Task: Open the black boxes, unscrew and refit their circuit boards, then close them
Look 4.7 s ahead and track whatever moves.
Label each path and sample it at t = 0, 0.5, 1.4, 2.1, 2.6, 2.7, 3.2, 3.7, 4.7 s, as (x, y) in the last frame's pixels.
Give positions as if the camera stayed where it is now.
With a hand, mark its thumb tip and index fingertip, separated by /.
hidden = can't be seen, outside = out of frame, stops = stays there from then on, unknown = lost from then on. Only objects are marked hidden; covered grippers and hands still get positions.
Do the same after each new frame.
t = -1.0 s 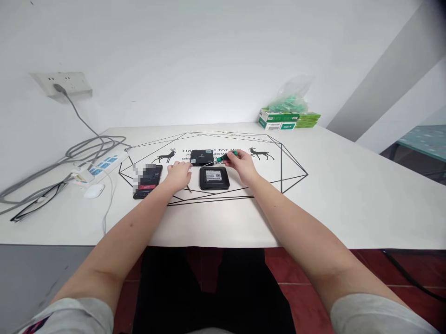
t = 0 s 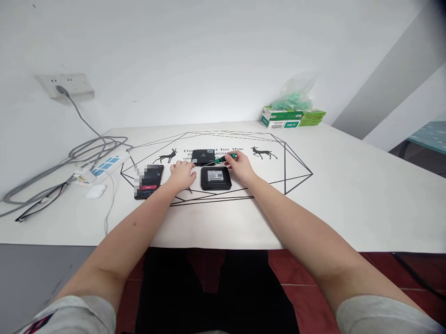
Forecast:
green and black screwdriver: (224, 159) (228, 156) (232, 156) (231, 157) (234, 154) (233, 154) (221, 159) (220, 160) (227, 156)
left hand: (194, 172)/(196, 168) (195, 170)/(198, 168) (202, 174)/(205, 171) (204, 175)/(206, 170) (204, 175)/(205, 165) (205, 176)/(206, 167) (210, 183)/(209, 177) (206, 184)/(210, 185) (201, 169)/(200, 170)
right hand: (222, 153)/(226, 156) (230, 145)/(233, 153) (234, 147)/(236, 151) (234, 150)/(235, 150) (238, 144)/(240, 150) (236, 144)/(239, 150) (220, 159)/(223, 155) (219, 158)/(223, 156) (229, 147)/(231, 152)

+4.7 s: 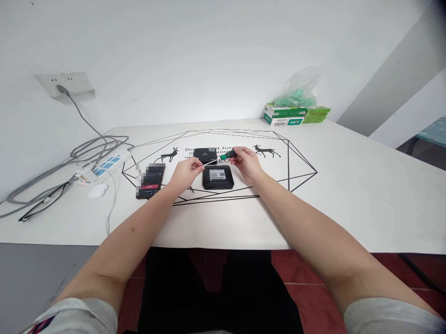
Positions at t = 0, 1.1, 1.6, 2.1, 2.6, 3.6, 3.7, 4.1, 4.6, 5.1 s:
green and black screwdriver: (229, 154) (233, 153) (232, 154) (232, 155) (223, 169) (232, 157) (231, 158) (230, 159) (229, 154) (214, 161)
left hand: (202, 168)/(201, 169) (209, 179)/(211, 183) (207, 180)/(212, 182) (207, 190)/(207, 191) (199, 180)/(198, 184) (200, 176)/(205, 178) (200, 177)/(206, 179) (200, 182)/(209, 183) (186, 165)/(193, 165) (184, 163)/(189, 163)
right hand: (231, 145)/(233, 150) (236, 144)/(239, 149) (234, 145)/(237, 150) (234, 147)/(237, 151) (219, 160)/(222, 160) (231, 145)/(236, 151) (230, 146)/(235, 152) (228, 147)/(233, 153) (230, 146)/(235, 149) (215, 165)/(217, 158)

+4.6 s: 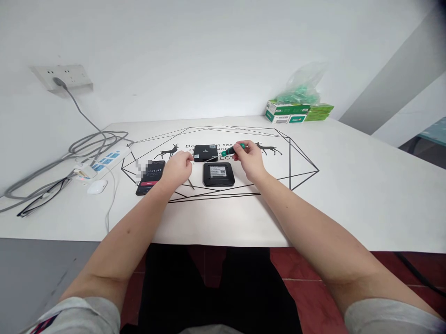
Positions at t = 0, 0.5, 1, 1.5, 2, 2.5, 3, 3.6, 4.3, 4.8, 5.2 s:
green and black screwdriver: (230, 151) (215, 158) (217, 158) (242, 148) (253, 150) (252, 150) (250, 151) (250, 152) (255, 149) stops
left hand: (187, 162)/(193, 162) (184, 161)/(189, 160) (184, 161)/(189, 161) (199, 166)/(202, 166) (193, 165)/(196, 165) (194, 165)/(196, 165) (194, 166)/(197, 166) (194, 166)/(197, 167) (198, 168)/(199, 167) (215, 190)/(211, 158) (214, 197)/(211, 163)
right hand: (231, 143)/(236, 147) (216, 163)/(218, 155) (218, 158)/(221, 153) (247, 145)/(246, 143) (257, 144)/(257, 145) (256, 145)/(256, 146) (252, 146)/(256, 149) (251, 146)/(256, 149) (258, 141)/(261, 145) (257, 136)/(260, 142) (256, 133)/(262, 140)

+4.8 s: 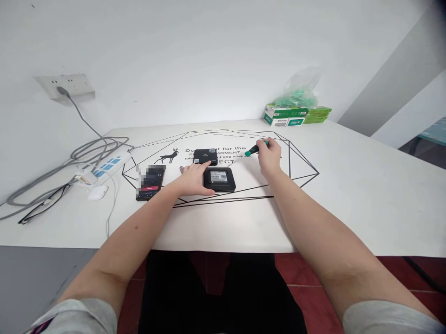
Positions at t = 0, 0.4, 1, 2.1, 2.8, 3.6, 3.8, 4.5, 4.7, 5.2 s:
green and black screwdriver: (253, 149) (252, 149) (249, 152) (241, 151) (236, 153) (236, 153) (239, 151) (234, 154) (239, 153) (241, 153)
left hand: (215, 194)/(210, 162) (214, 201)/(211, 167) (216, 202)/(217, 175) stops
right hand: (256, 139)/(259, 145) (255, 137)/(260, 144) (247, 145)/(255, 140) (233, 148)/(243, 141) (241, 146)/(235, 141) (239, 147)/(233, 143) (233, 150)/(238, 142) (234, 150)/(235, 144) (233, 151)/(235, 144) (236, 149)/(240, 144)

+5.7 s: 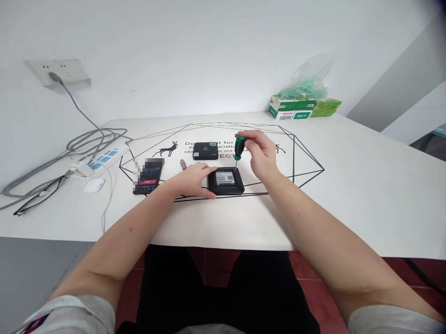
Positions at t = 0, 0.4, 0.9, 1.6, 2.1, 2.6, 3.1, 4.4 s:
black box with large white label: (226, 180) (226, 180) (226, 180) (226, 180) (226, 181) (229, 183) (231, 183) (235, 187)
left hand: (216, 198)/(217, 169) (216, 198)/(217, 169) (216, 199)/(217, 169) (216, 199)/(217, 169) (215, 198)/(218, 171) (218, 202)/(220, 174) (219, 203)/(221, 175) (223, 206)/(221, 179)
right hand: (244, 140)/(237, 137) (241, 141)/(237, 136) (232, 146)/(240, 135) (232, 146)/(238, 136) (235, 146)/(245, 133) (228, 151)/(236, 137) (229, 148)/(236, 134) (226, 151)/(231, 137)

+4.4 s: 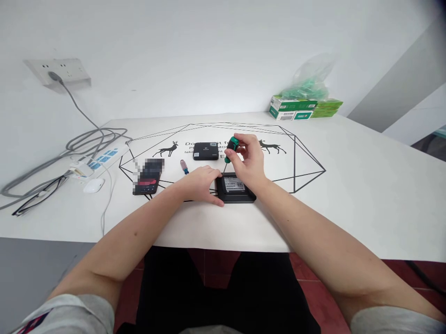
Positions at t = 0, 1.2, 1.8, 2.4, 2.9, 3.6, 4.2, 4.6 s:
right hand: (226, 151)/(232, 137) (232, 148)/(228, 140) (227, 148)/(233, 141) (224, 151)/(229, 140) (225, 152)/(228, 141) (225, 151)/(228, 141) (222, 154)/(223, 138) (219, 157)/(225, 141)

